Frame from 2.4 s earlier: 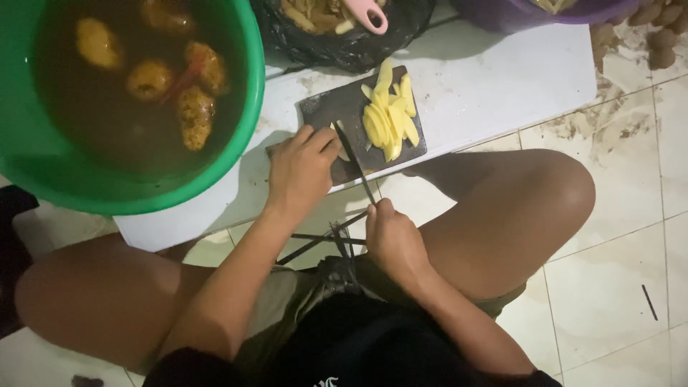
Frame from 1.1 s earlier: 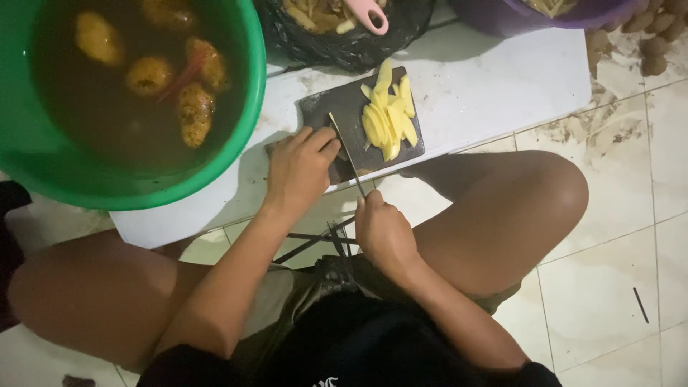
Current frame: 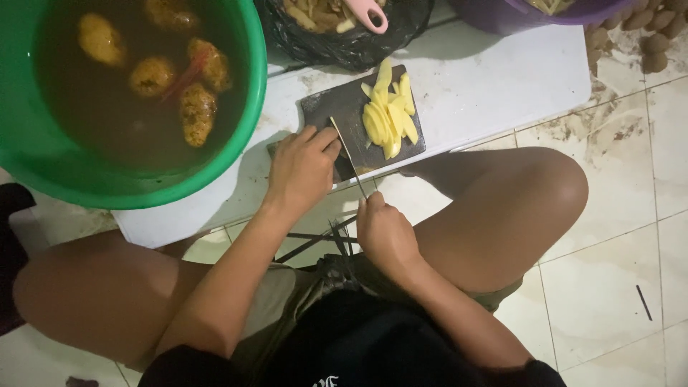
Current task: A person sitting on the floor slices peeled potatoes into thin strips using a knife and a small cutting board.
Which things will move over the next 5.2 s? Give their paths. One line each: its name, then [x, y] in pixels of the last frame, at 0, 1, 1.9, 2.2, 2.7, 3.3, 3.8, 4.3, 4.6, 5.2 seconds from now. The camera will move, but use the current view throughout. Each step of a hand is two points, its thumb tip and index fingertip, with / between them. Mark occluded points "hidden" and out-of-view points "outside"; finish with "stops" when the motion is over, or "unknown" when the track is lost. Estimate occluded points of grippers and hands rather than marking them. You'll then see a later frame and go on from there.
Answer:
kitchen knife: [356, 175] [356, 178] [361, 177] [359, 177] [358, 174] [359, 167] [356, 174] [354, 172] [362, 178] [373, 169]
left hand: [328, 154]/[336, 145] [329, 155]/[336, 145] [328, 154]/[336, 145] [331, 159]/[337, 146] [328, 156]/[335, 143] [326, 154]/[336, 144] [327, 149]/[330, 144] [329, 149]/[332, 142] [331, 148]/[334, 141] [363, 176]/[356, 140]
right hand: [366, 204]/[372, 215] [365, 207]/[371, 217] [370, 205]/[375, 217] [369, 205]/[375, 217] [368, 202]/[374, 215] [367, 195]/[374, 208] [368, 202]/[373, 215] [363, 199]/[371, 211] [374, 210]/[381, 223] [372, 192]/[387, 186]

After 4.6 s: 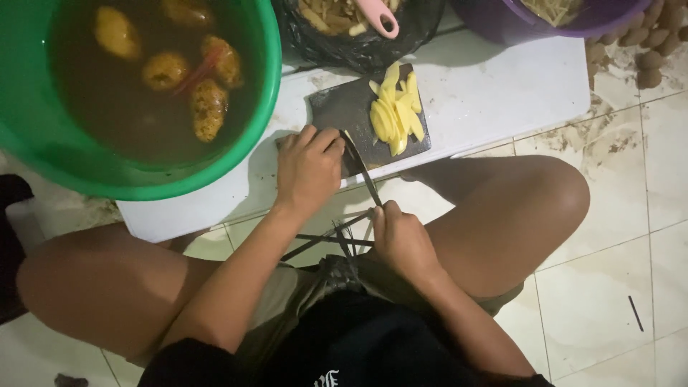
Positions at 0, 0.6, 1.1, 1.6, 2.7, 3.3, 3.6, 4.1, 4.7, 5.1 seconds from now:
kitchen knife: [368, 180] [379, 171] [380, 178] [422, 158] [421, 155] [366, 176] [382, 168] [365, 172] [384, 169] [394, 168]
bunch of thin potato strips: hidden [359, 126] [363, 131] [368, 135] hidden [352, 126] [365, 117] [360, 118] [360, 118] [365, 113]
peeled potato slice: hidden hidden hidden hidden [376, 118] [330, 136] [340, 138] [339, 139] [342, 142] hidden
left hand: [339, 149]/[343, 142] [371, 176]/[366, 141] [374, 164]/[370, 136] [377, 147]/[372, 121] [366, 121]/[378, 100] [323, 141]/[318, 118] [330, 145]/[327, 121] [333, 140]/[337, 137] [336, 140]/[343, 131] [385, 156]/[373, 117]
right hand: [379, 211]/[385, 224] [378, 193]/[392, 188] [384, 202]/[391, 194] [425, 180]/[404, 188] [423, 180]/[404, 184] [379, 199]/[379, 208] [391, 188]/[390, 202] [376, 198]/[377, 207] [390, 194]/[391, 195] [393, 192]/[407, 189]

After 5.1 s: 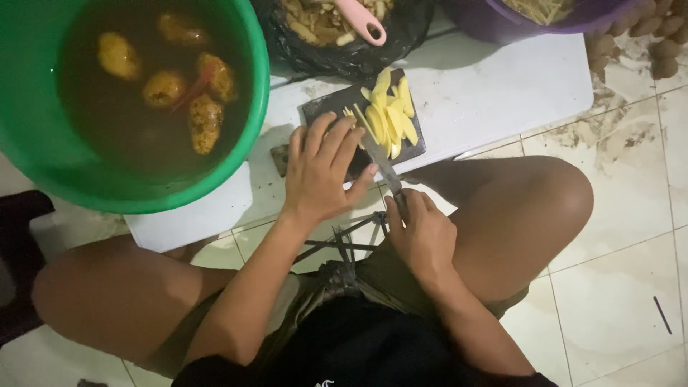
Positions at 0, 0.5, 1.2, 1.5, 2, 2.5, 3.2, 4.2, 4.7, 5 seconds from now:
kitchen knife: [389, 175] [393, 175] [362, 185] [360, 188] [359, 188] [362, 189] [360, 189] [371, 190] [360, 190] [356, 187]
left hand: [377, 164]/[363, 127] [381, 153]/[374, 124] [331, 157]/[334, 155] [332, 158]/[333, 154] [330, 154]/[332, 153] [331, 157]/[332, 153] [332, 159]/[332, 155] [334, 158]/[336, 153] [331, 159]/[332, 155] [329, 160]/[330, 155]
right hand: [389, 199]/[403, 195] [396, 201]/[403, 199] [373, 208]/[379, 214] [369, 212]/[379, 219] [370, 210]/[378, 222] [372, 212]/[382, 224] [370, 214]/[379, 223] [382, 215]/[385, 228] [369, 214]/[379, 226] [366, 212]/[377, 225]

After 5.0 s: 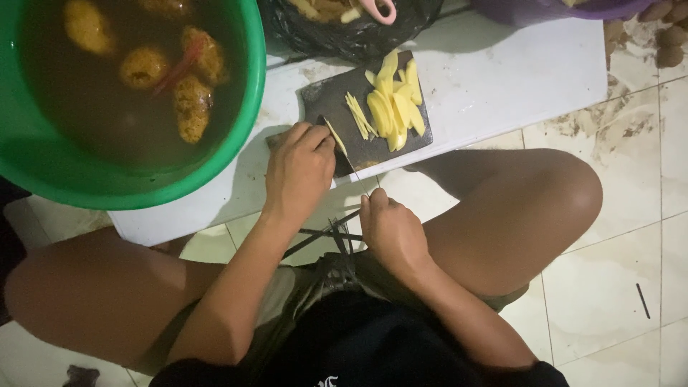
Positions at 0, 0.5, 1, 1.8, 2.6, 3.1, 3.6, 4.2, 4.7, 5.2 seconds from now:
kitchen knife: [356, 174] [372, 174] [357, 176] [369, 175] [357, 177] [361, 175] [367, 174] stops
left hand: [329, 146]/[330, 140] [333, 145]/[334, 139] [330, 147]/[329, 140] [335, 144]/[336, 140] [337, 146]/[335, 139] [330, 148]/[328, 139] [346, 155]/[345, 150] [341, 162]/[343, 145] stops
right hand: [366, 202]/[377, 214] [382, 204]/[389, 217] [368, 204]/[376, 216] [379, 210]/[388, 219] [368, 204]/[379, 218] [372, 206]/[380, 217] [377, 204]/[385, 216] stops

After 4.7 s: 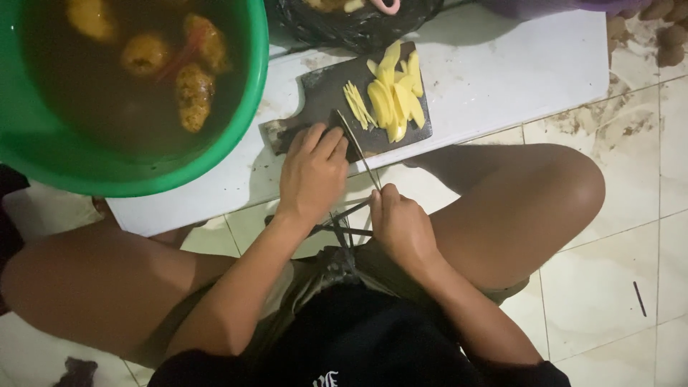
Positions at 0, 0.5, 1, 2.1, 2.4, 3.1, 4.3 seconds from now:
kitchen knife: [367, 166] [368, 163] [366, 162] [381, 147] [381, 150] [381, 154] [432, 136]
bunch of thin potato strips: [358, 105] [358, 105] [358, 105] [349, 98] [351, 101] [348, 104] [367, 94]
left hand: [345, 152]/[345, 140] [343, 152]/[344, 139] [342, 150]/[345, 138] [371, 161]/[348, 125] [371, 160]/[350, 124] [328, 127]/[332, 88] [389, 120]/[377, 107]
right hand: [376, 195]/[385, 207] [378, 194]/[384, 205] [376, 192]/[385, 206] [387, 177]/[395, 154] [387, 180]/[396, 160] [392, 186]/[382, 197] [437, 164]/[414, 162]

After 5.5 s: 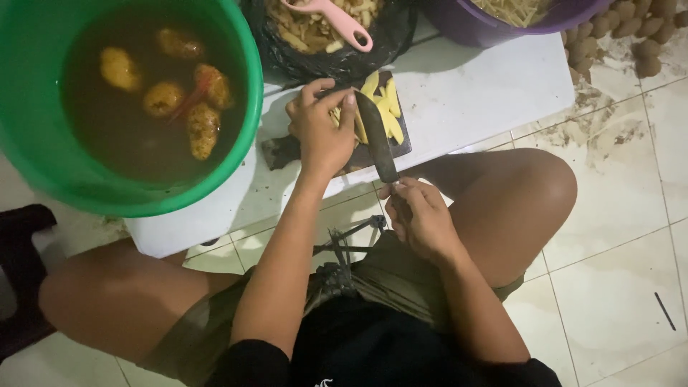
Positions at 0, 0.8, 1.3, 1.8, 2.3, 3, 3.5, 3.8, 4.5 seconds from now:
kitchen knife: [386, 167] [391, 166] [405, 157] [407, 155] [406, 155] [403, 158] [398, 160] [353, 176] [355, 174]
peeled potato slice: hidden hidden hidden hidden hidden [364, 120] [331, 110] [298, 136] [315, 145]
left hand: [352, 98]/[355, 95] [366, 101]/[366, 107] [352, 114]/[350, 115] [357, 123]/[352, 123] [363, 135]/[353, 129] [351, 129]/[350, 127] [321, 121]/[324, 102] [302, 149]/[303, 138] [308, 148]/[307, 148]
right hand: [402, 186]/[383, 197] [413, 181]/[394, 197] [419, 179]/[395, 184] [422, 176]/[396, 180] [421, 177]/[396, 179] [418, 179]/[394, 183] [411, 179]/[390, 188] [370, 202]/[366, 212] [368, 201]/[368, 209]

